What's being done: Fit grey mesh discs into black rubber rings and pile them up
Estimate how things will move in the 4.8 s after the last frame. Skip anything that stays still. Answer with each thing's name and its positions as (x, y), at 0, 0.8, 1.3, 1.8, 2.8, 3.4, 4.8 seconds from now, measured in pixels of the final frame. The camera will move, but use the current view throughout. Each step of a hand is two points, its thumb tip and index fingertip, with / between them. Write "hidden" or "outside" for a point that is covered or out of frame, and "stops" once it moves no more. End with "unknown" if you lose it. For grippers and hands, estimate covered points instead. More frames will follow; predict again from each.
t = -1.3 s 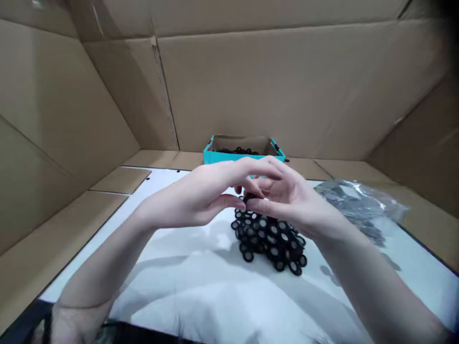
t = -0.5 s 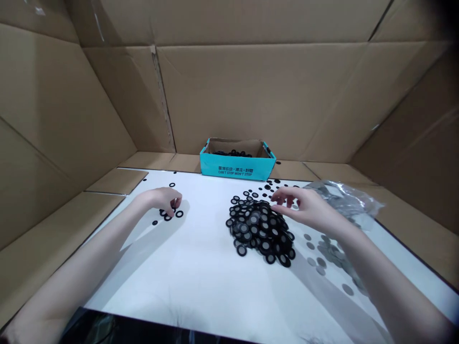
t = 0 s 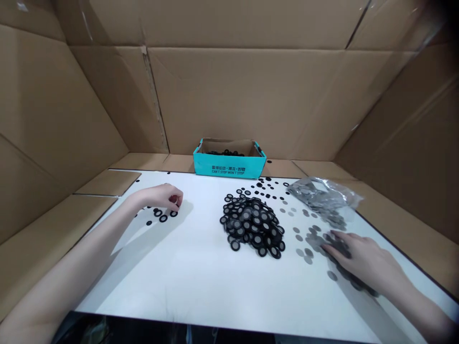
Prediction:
black rubber ring: (174, 200) (197, 203) (200, 205) (211, 202) (249, 180) (241, 175) (238, 186)
grey mesh disc: hidden (335, 234) (340, 230) (327, 219) (251, 175) (243, 169) (239, 187)
left hand: (175, 209)/(174, 209) (197, 203)/(196, 204) (201, 205)/(198, 206) (212, 201)/(205, 201) (259, 181)/(251, 184) (241, 173)/(237, 179) (233, 189)/(227, 196)
right hand: (325, 240)/(329, 238) (335, 231)/(337, 238) (338, 231)/(342, 240) (325, 219)/(335, 232) (253, 173)/(262, 194) (245, 172)/(249, 191) (244, 187)/(244, 199)

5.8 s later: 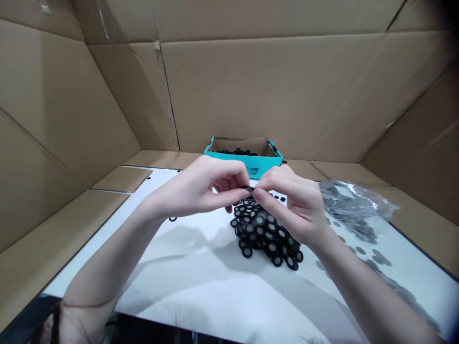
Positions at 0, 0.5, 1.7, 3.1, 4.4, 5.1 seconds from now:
black rubber ring: (250, 190) (256, 185) (246, 192) (256, 182) (250, 181) (252, 187)
grey mesh disc: (250, 191) (256, 185) (246, 192) (256, 182) (250, 182) (253, 187)
left hand: (249, 196)/(245, 201) (257, 191)/(253, 196) (245, 199)/(245, 203) (259, 198)/(257, 178) (248, 184)/(246, 192) (255, 199)/(255, 185)
right hand: (258, 190)/(263, 207) (262, 188)/(263, 201) (254, 192)/(260, 205) (262, 177)/(264, 199) (258, 186)/(258, 198) (251, 186)/(257, 164)

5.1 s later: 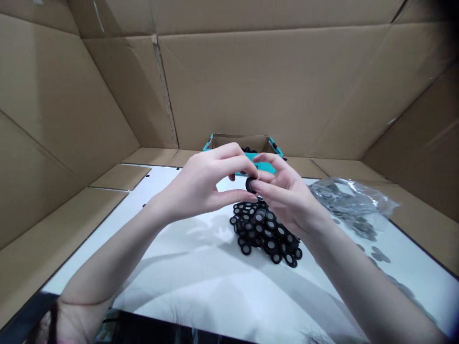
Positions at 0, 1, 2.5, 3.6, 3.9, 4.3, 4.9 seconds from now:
black rubber ring: (252, 184) (248, 193) hidden hidden hidden hidden hidden
grey mesh disc: (252, 184) (248, 193) hidden hidden hidden hidden hidden
black rubber ring: hidden hidden (194, 207) (250, 183) (245, 173) (247, 166) (251, 172)
grey mesh disc: hidden hidden (331, 238) (255, 185) (246, 173) (247, 167) (251, 172)
left hand: (254, 196)/(254, 182) (246, 205)/(260, 185) (194, 209)/(199, 204) (250, 190)/(258, 171) (251, 181)/(254, 167) (249, 169)/(249, 160) (250, 171)/(262, 166)
right hand: (250, 183)/(256, 161) (245, 190)/(251, 166) (333, 242)/(328, 238) (258, 183)/(271, 171) (249, 173)/(261, 166) (249, 169)/(251, 163) (252, 177)/(257, 170)

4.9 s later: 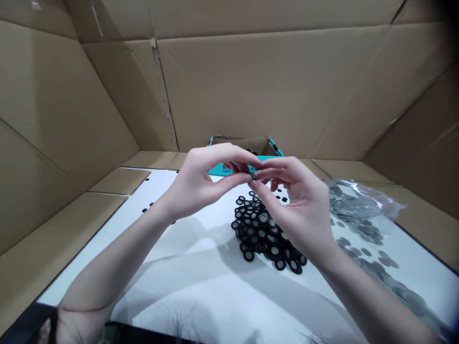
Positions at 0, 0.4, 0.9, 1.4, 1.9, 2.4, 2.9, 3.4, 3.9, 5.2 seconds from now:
black rubber ring: (252, 177) (252, 184) (247, 183) (246, 188) (244, 182) (239, 190) (244, 190) (244, 187) (246, 185) (250, 195)
grey mesh disc: (252, 177) (252, 185) (247, 185) (246, 189) (244, 183) (239, 191) (244, 191) (244, 188) (246, 186) (250, 195)
left hand: (251, 176)/(264, 171) (254, 187)/(260, 176) (251, 185)/(255, 168) (248, 193)/(253, 182) (248, 184)/(251, 175) (240, 193)/(249, 183) (244, 192)/(251, 186) (245, 189)/(252, 182) (246, 188)/(251, 176) (248, 200)/(272, 180)
right hand: (254, 182)/(259, 175) (257, 184)/(283, 177) (253, 186)/(278, 184) (253, 187)/(283, 181) (248, 187)/(270, 180) (246, 193)/(263, 185) (251, 191)/(271, 182) (253, 188)/(266, 181) (253, 187)/(274, 182) (247, 195)/(258, 175)

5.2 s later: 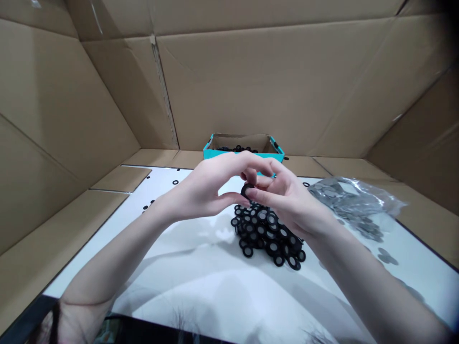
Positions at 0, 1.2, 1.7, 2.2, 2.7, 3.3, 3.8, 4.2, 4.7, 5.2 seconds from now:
black rubber ring: hidden hidden (165, 179) (192, 166) (259, 200) (253, 187) (248, 177) (251, 192) (253, 194) (248, 194)
grey mesh disc: hidden hidden hidden (354, 238) (273, 209) (255, 188) (248, 179) (251, 193) (253, 195) (248, 194)
left hand: (246, 197)/(269, 176) (167, 203)/(164, 197) (172, 190)/(171, 183) (195, 174)/(192, 166) (260, 208)/(262, 198) (255, 189)/(248, 183) (254, 179)/(257, 157) (255, 194)/(257, 171) (257, 196)/(255, 179) (252, 196)/(256, 177)
right hand: (245, 191)/(256, 172) (282, 204)/(280, 208) (342, 250)/(342, 243) (354, 237)/(353, 234) (277, 212)/(291, 192) (259, 187)/(263, 174) (248, 185)/(264, 160) (254, 196)/(277, 170) (255, 201)/(282, 177) (252, 197)/(276, 183)

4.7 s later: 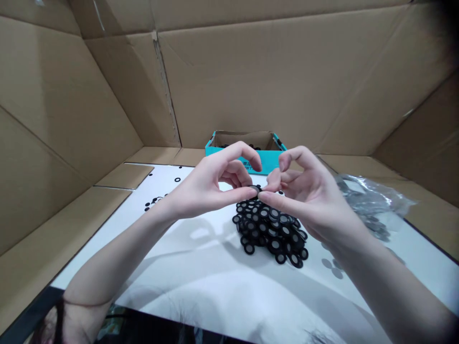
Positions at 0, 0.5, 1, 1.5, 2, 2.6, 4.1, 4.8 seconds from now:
black rubber ring: (255, 190) (250, 189) (254, 187) (247, 193) (255, 187) (250, 188) (258, 189) (264, 183)
grey mesh disc: (255, 191) (251, 190) (254, 188) (247, 194) (255, 188) (250, 189) (260, 191) (265, 186)
left hand: (259, 192)/(257, 174) (255, 192)/(258, 173) (256, 190)/(260, 168) (247, 197)/(263, 183) (253, 190)/(263, 174) (249, 191)/(258, 177) (267, 197)/(256, 173) (280, 187)/(252, 174)
right hand: (257, 197)/(285, 173) (254, 193)/(279, 179) (258, 189)/(278, 171) (254, 192)/(279, 185) (261, 189)/(283, 177) (256, 188)/(277, 182) (266, 198)/(285, 194) (264, 201)/(275, 209)

